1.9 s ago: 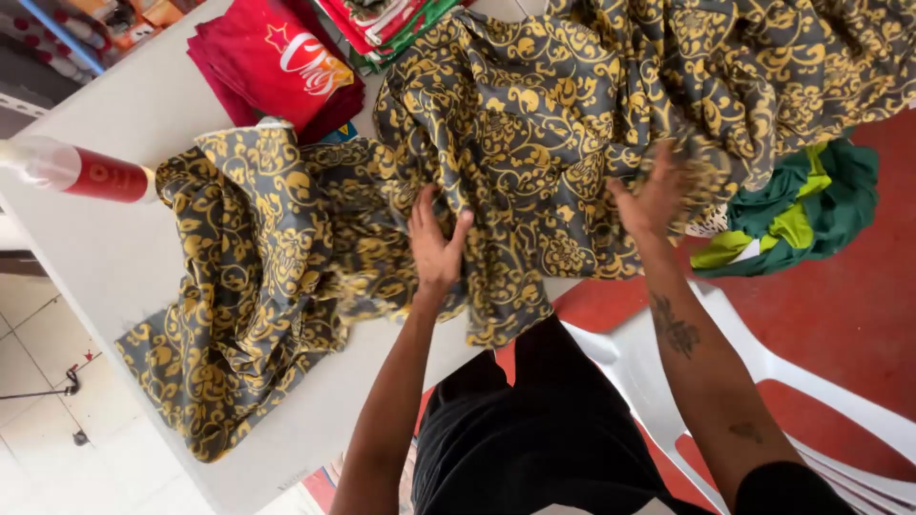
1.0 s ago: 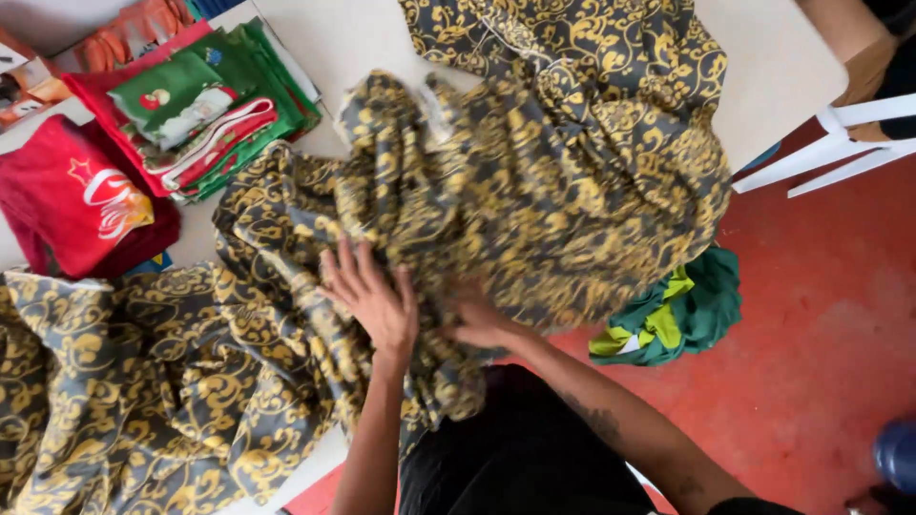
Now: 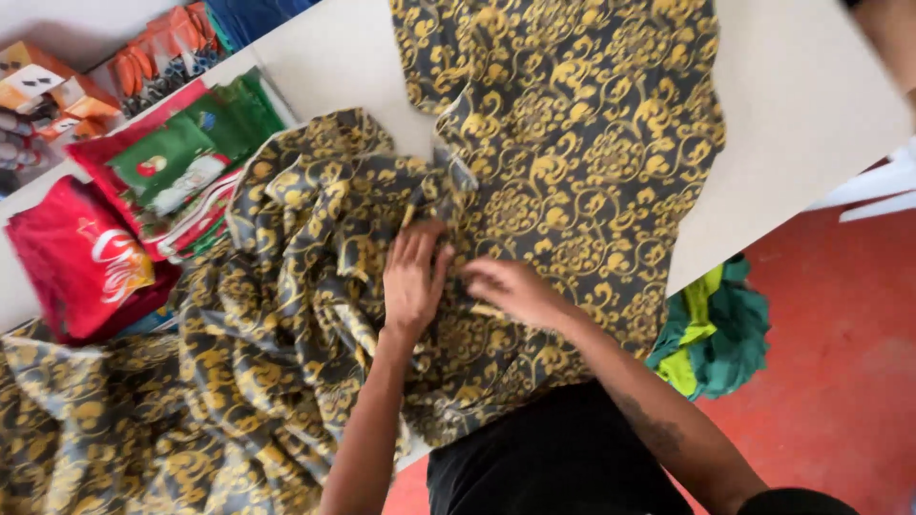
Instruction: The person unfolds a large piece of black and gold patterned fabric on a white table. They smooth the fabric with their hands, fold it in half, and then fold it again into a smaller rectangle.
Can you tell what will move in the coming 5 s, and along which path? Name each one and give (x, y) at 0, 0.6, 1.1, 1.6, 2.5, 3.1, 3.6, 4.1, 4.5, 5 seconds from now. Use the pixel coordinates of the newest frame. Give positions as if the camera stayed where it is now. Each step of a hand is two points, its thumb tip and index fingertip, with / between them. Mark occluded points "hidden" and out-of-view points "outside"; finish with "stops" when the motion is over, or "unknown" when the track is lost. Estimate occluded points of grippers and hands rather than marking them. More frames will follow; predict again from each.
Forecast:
black and gold patterned fabric: (365, 279) (456, 242) (415, 261) (422, 249) (497, 237) (527, 221) (663, 122) (523, 198) (520, 197) (495, 209)
left hand: (449, 247)/(443, 228) (561, 156)/(533, 141) (553, 248)/(545, 249) (433, 260)/(436, 258) (539, 102)/(547, 60) (596, 93)/(614, 80) outside (457, 123)/(469, 95) (566, 174)/(552, 175) (508, 214)/(479, 179)
right hand: (469, 289)/(457, 275) (620, 169)/(614, 164) (655, 216)/(642, 221) (607, 157)/(608, 153) (669, 174)/(679, 165) (817, 151)/(819, 140) outside (722, 241)/(731, 229) (739, 193)/(751, 179) (824, 157)/(833, 167)

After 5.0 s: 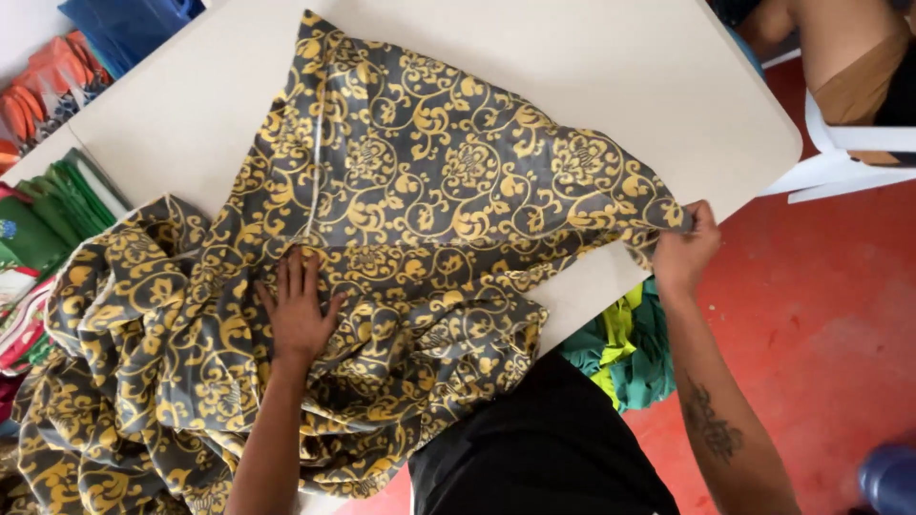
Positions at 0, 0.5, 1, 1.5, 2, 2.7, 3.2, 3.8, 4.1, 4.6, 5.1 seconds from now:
black and gold patterned fabric: (315, 300) (300, 317) (298, 310) (317, 282) (338, 276) (331, 276) (328, 276) (326, 282) (327, 283) (303, 298) (307, 301)
left hand: (347, 292)/(316, 255) (522, 343)/(524, 341) (497, 347)/(510, 339) (539, 208)/(546, 182) (404, 147)/(409, 143) (292, 74)/(293, 77) (319, 84)/(315, 29) (318, 33)/(305, 62) (337, 40)/(337, 40) (348, 98)/(354, 74) (343, 101)/(347, 91)
right hand: (669, 210)/(676, 223) (567, 246)/(566, 228) (608, 240)/(612, 229) (578, 283)/(590, 267) (616, 189)/(627, 201) (701, 211)/(701, 219) (656, 189)/(673, 196) (687, 208)/(685, 225) (583, 150)/(593, 127) (362, 51)/(360, 56) (365, 82)/(363, 85)

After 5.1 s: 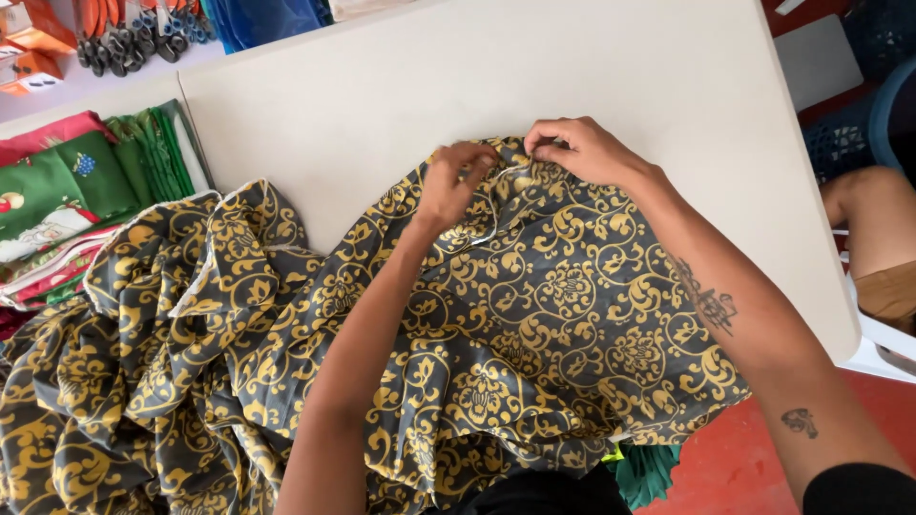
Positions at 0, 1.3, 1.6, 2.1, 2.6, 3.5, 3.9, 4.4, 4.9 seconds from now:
black and gold patterned fabric: (386, 343) (365, 337) (363, 330) (360, 323) (383, 322) (382, 326) stops
left hand: (492, 160)/(500, 152) (422, 149)/(415, 176) (356, 162)/(366, 138) (308, 163)/(311, 149) (510, 137)/(509, 146) (485, 132)/(516, 100) (483, 127)/(503, 122) (506, 155)/(509, 143) (512, 100)/(514, 108)
right hand: (530, 156)/(526, 157) (555, 137)/(564, 139) (554, 106)/(572, 118) (546, 113)/(564, 104) (541, 125)/(533, 113) (530, 157)/(526, 147) (559, 164)/(545, 166) (540, 150)/(545, 151) (557, 132)/(568, 142)

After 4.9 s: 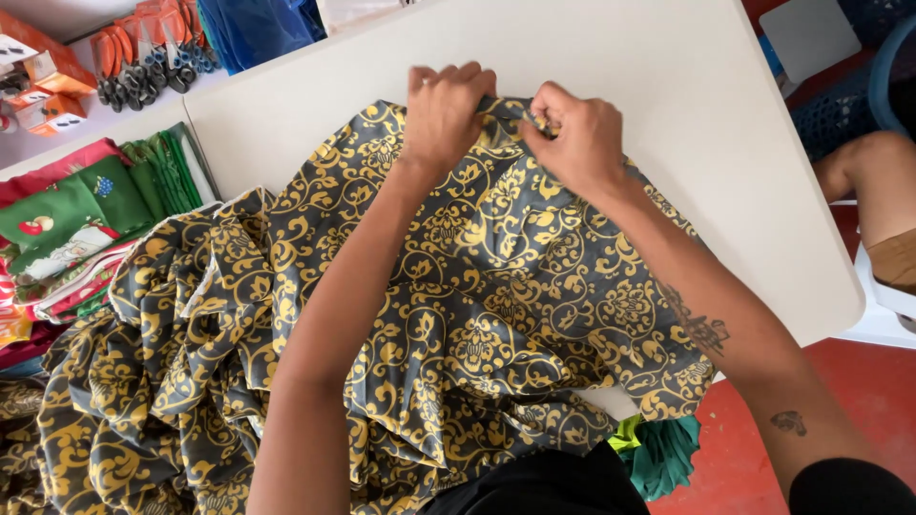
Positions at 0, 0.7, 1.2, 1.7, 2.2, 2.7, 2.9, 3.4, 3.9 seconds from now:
black and gold patterned fabric: (379, 322) (383, 321) (394, 319) (396, 311) (396, 312) (407, 312) (405, 314) (394, 319) (395, 304)
left hand: (482, 94)/(483, 101) (454, 143)/(473, 90) (474, 123)/(472, 111) (449, 148)/(409, 134) (365, 149)/(364, 142) (454, 174)/(421, 161) (434, 178)/(417, 157) (446, 186)/(425, 175) (413, 146)/(412, 141)
right hand: (526, 120)/(536, 128) (476, 163)/(480, 152) (497, 42)/(493, 48) (539, 206)/(534, 171) (552, 217)/(556, 177) (574, 252)/(578, 213) (575, 251)/(579, 213) (582, 199)/(594, 204) (540, 91)/(514, 35)

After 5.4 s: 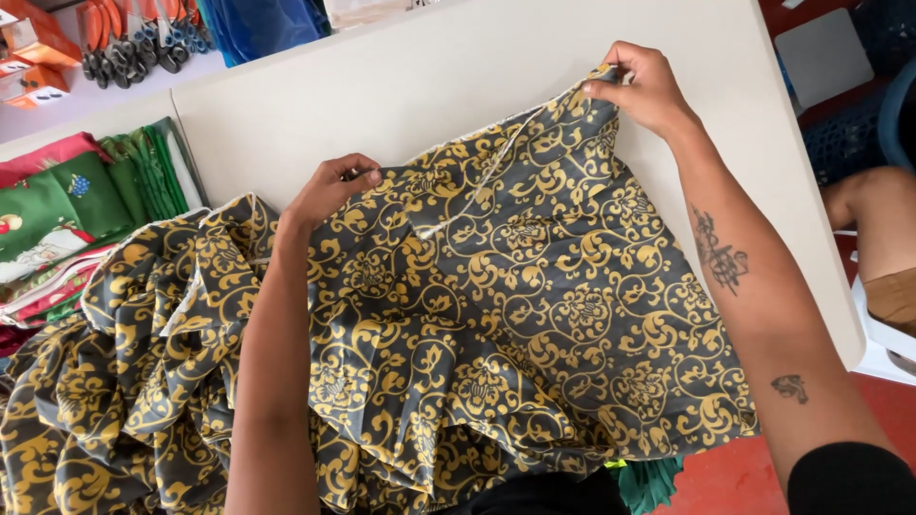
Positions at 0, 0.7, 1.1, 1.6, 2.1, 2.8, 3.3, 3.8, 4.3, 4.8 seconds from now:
black and gold patterned fabric: (386, 336) (389, 334) (410, 329) (408, 338) (409, 337) (408, 338) (404, 330) (393, 318) (385, 308) (399, 289)
left hand: (381, 174)/(383, 178) (440, 150)/(446, 135) (537, 124)/(546, 123) (539, 102)/(540, 100) (532, 125)/(554, 116) (537, 116)/(536, 119) (490, 189)/(488, 144) (406, 131)/(401, 139) (387, 124)/(387, 122) (376, 115)/(379, 117)
right hand: (584, 89)/(609, 85) (562, 140)/(559, 131) (562, 141)/(565, 132) (572, 116)/(563, 73) (570, 106)/(572, 79) (558, 101)/(567, 94) (583, 53)/(615, 38) (619, 9)/(623, 3) (585, 29)/(591, 8) (570, 22)/(568, 14)

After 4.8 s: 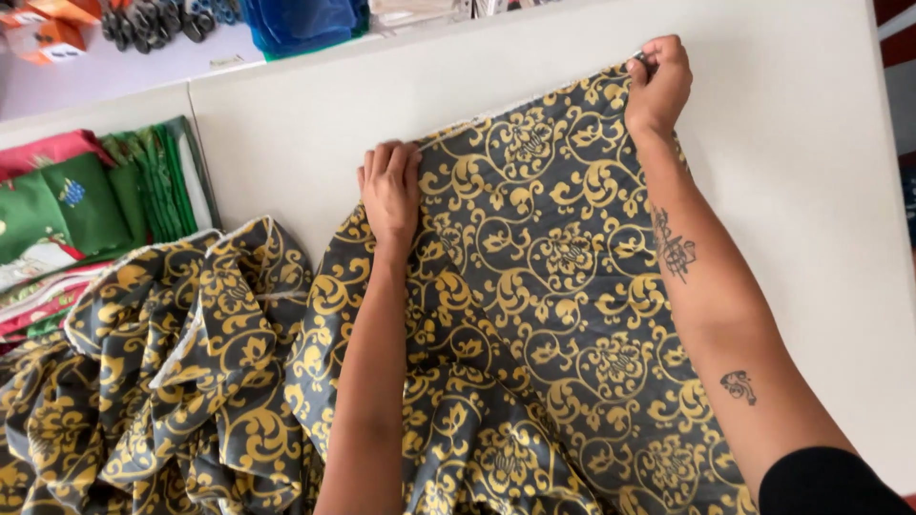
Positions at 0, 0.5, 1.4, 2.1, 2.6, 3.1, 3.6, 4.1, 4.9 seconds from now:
black and gold patterned fabric: (415, 343) (402, 353) (333, 391) (331, 383) (341, 375) (345, 370) (350, 380) (348, 374) (371, 377)
left hand: (414, 152)/(416, 152) (412, 163)/(413, 161) (307, 230)/(291, 233) (360, 251)/(358, 208) (401, 240)/(355, 194) (400, 238)/(356, 193) (398, 232)/(357, 185) (395, 209)/(354, 160) (400, 181)/(358, 130)
right hand: (643, 62)/(644, 55) (562, 98)/(577, 84) (416, 213)/(420, 161) (377, 229)/(371, 170) (407, 179)/(403, 125) (448, 92)/(450, 44) (422, 208)/(417, 159) (415, 209)/(410, 157) (409, 368)/(406, 311)

